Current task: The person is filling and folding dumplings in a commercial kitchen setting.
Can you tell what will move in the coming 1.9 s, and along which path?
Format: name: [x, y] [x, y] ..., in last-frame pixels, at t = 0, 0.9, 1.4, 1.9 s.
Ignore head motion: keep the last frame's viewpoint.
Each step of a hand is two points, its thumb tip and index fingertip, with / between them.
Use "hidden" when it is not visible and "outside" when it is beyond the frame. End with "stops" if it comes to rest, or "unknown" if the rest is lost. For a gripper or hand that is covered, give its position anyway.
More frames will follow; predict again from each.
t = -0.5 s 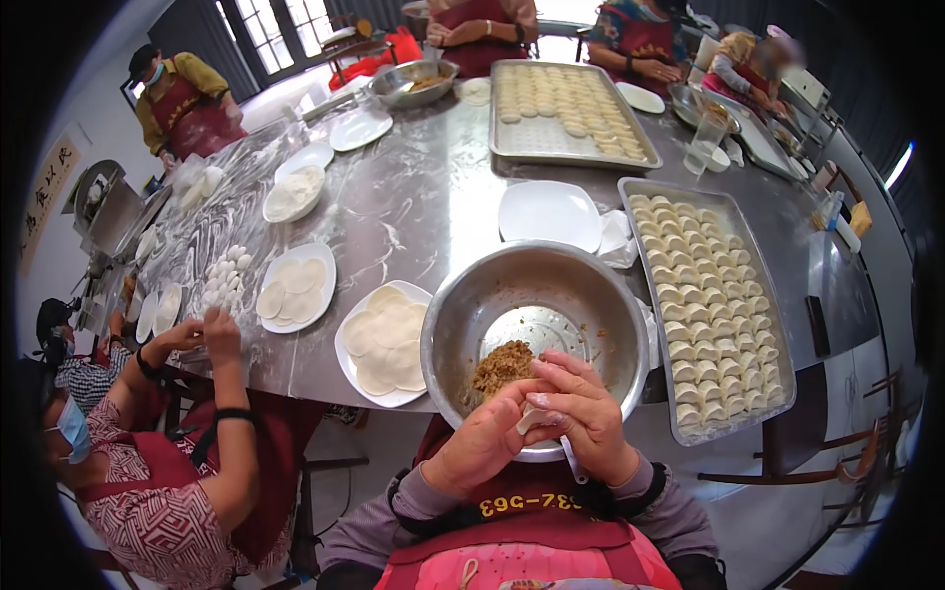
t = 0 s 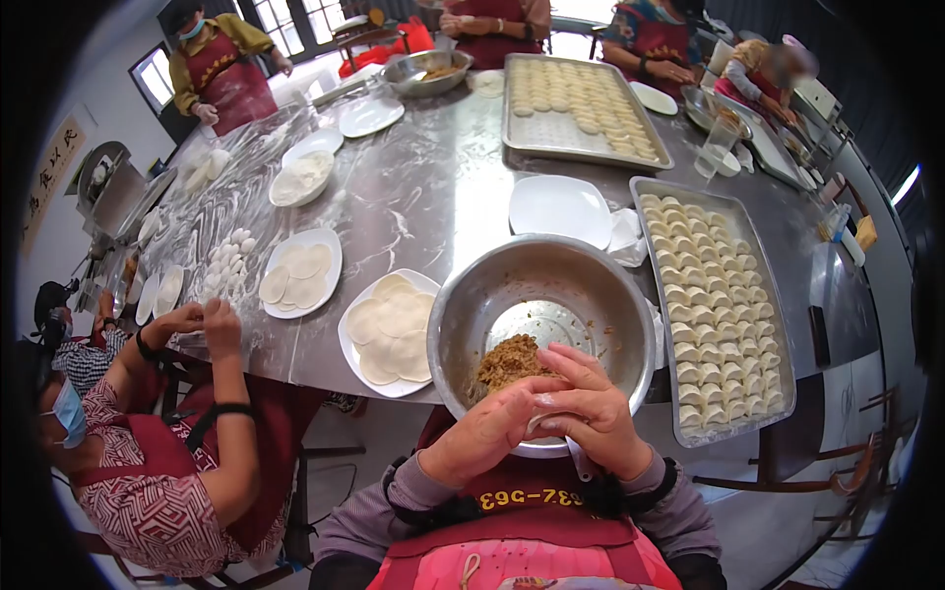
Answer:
white folded dumpling: [540, 425] [559, 419] [569, 416] [696, 326]
left hand: [522, 386]/[568, 387] [531, 395]/[560, 399] [540, 384]/[569, 363] [502, 373]/[531, 346]
right hand: [546, 420]/[539, 408] [530, 433]/[522, 422] [560, 429]/[561, 387] [696, 332]/[699, 308]

